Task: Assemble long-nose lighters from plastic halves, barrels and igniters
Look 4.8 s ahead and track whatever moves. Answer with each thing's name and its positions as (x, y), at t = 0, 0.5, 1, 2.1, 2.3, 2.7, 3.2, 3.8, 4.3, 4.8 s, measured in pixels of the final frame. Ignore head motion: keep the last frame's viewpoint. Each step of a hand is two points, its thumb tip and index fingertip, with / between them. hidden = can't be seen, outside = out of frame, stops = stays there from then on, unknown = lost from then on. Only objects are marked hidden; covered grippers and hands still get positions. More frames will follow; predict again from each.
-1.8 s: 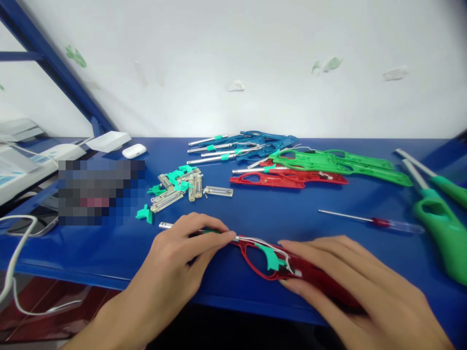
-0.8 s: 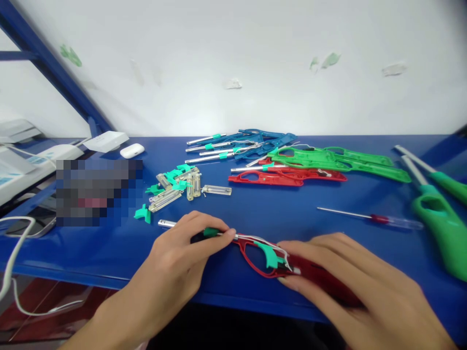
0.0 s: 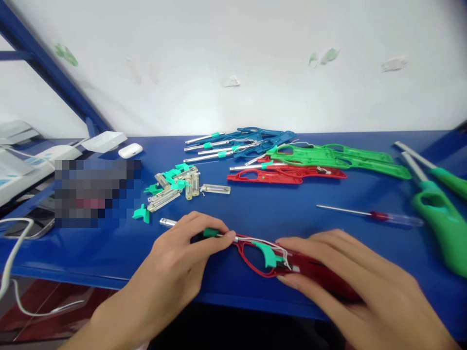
left hand: (208, 236)/(240, 242) (211, 252)/(243, 243) (212, 253)/(243, 242) (232, 272)/(272, 243) (232, 275)/(272, 246) (231, 273)/(271, 246) (232, 273)/(269, 247) (231, 269)/(264, 244) (223, 263)/(257, 247) (160, 194)/(173, 189)
right hand: (288, 274)/(282, 247) (288, 274)/(271, 245) (289, 274)/(274, 251) (288, 273)/(278, 249) (292, 274)/(279, 255) (294, 272)/(283, 255) (299, 275)/(284, 259) (294, 270)/(281, 250) (290, 271)/(287, 243) (294, 251)/(278, 227)

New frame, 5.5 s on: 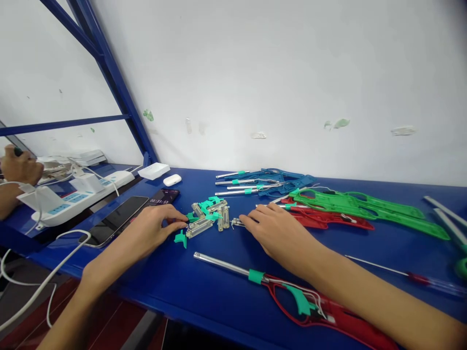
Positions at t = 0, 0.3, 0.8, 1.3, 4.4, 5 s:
clear lighter gas cartridge: (242, 223) (250, 220) (304, 242) (334, 261) (387, 321) (377, 319)
left hand: (189, 221)/(189, 222) (192, 222)/(189, 226) (198, 213)/(194, 216) (296, 266)/(296, 271) (309, 280)/(330, 283) (289, 292)/(312, 293)
right hand: (249, 234)/(246, 224) (262, 225)/(249, 216) (303, 250)/(300, 239) (326, 269)/(324, 259) (375, 322)/(366, 306) (367, 319)/(350, 303)

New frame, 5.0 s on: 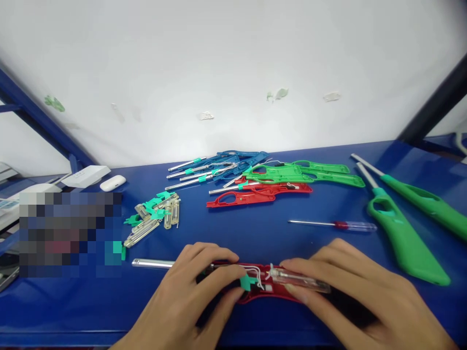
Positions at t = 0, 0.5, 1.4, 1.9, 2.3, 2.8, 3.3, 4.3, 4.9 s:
left hand: (229, 279)/(249, 273) (233, 280)/(251, 271) (233, 279)/(251, 272) (233, 281)/(252, 275) (236, 284)/(251, 258) (256, 260)/(267, 276) (257, 263)/(271, 274) (250, 263)/(255, 277) (256, 268)/(265, 270)
right hand: (292, 283)/(282, 271) (289, 290)/(283, 264) (295, 290)/(285, 273) (294, 287)/(284, 275) (291, 284)/(281, 268) (297, 284)/(278, 271) (297, 284)/(277, 267) (293, 291)/(282, 281) (295, 295)/(279, 278)

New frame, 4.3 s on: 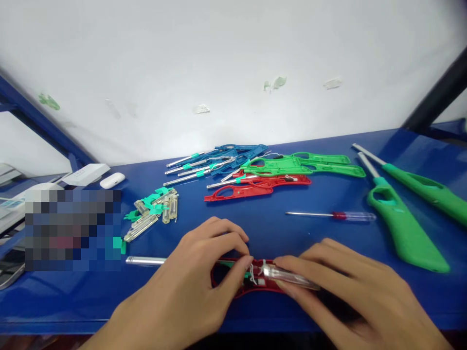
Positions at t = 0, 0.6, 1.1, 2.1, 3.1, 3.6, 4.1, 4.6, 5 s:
clear lighter gas cartridge: (290, 278) (290, 276) (291, 276) (291, 275) (291, 265) (289, 263) (285, 258) stops
left hand: (245, 256)/(250, 268) (251, 260)/(260, 262) (243, 261)/(259, 267) (247, 253)/(253, 261) (249, 255)/(257, 260) (249, 255)/(257, 262) (246, 252)/(255, 265) (244, 251)/(258, 258) (240, 253)/(255, 260)
right hand: (287, 281)/(277, 272) (289, 285)/(274, 270) (289, 282)/(274, 262) (289, 282)/(273, 266) (299, 269)/(278, 255) (304, 270)/(275, 257) (314, 261)/(273, 251) stops

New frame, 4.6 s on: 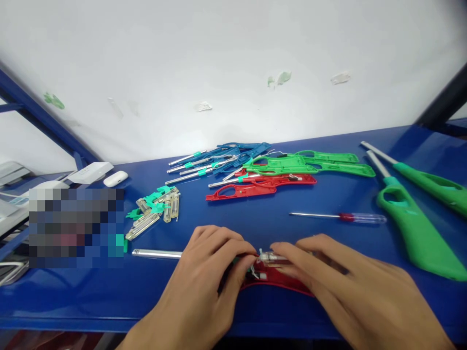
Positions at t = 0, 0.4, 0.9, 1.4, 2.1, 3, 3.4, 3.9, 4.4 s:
left hand: (245, 253)/(259, 260) (241, 255)/(257, 263) (237, 258)/(255, 263) (241, 258)/(252, 268) (239, 257)/(252, 270) (239, 258)/(249, 273) (241, 257)/(251, 272) (245, 260)/(256, 269) (243, 258)/(254, 273)
right hand: (321, 263)/(276, 251) (317, 263)/(278, 253) (312, 264)/(275, 250) (319, 273)/(276, 254) (318, 287)/(278, 260) (320, 284)/(281, 271) (322, 296)/(280, 271) (314, 277)/(279, 264) (322, 283)/(278, 268)

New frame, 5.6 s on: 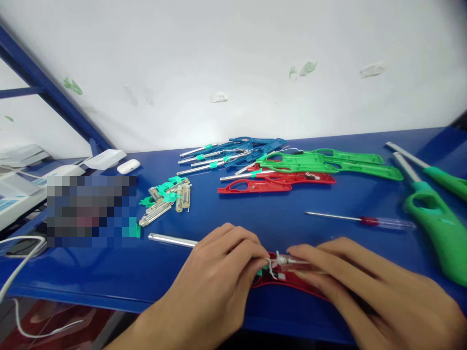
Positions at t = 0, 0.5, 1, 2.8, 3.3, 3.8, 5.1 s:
red lighter half with metal barrel and green trigger: (267, 271) (267, 270) (268, 269) (269, 271) (269, 271) (272, 273) (275, 280)
clear lighter gas cartridge: (303, 264) (305, 265) (307, 273) hidden hidden (312, 268) (310, 274)
left hand: (257, 255)/(273, 265) (255, 261)/(274, 258) (265, 278)/(276, 259) (268, 275)/(277, 270) (265, 280)/(276, 276) (267, 282)/(276, 247) (221, 269)/(243, 271)
right hand: (325, 271)/(292, 255) (320, 270)/(289, 250) (307, 279)/(289, 255) unknown

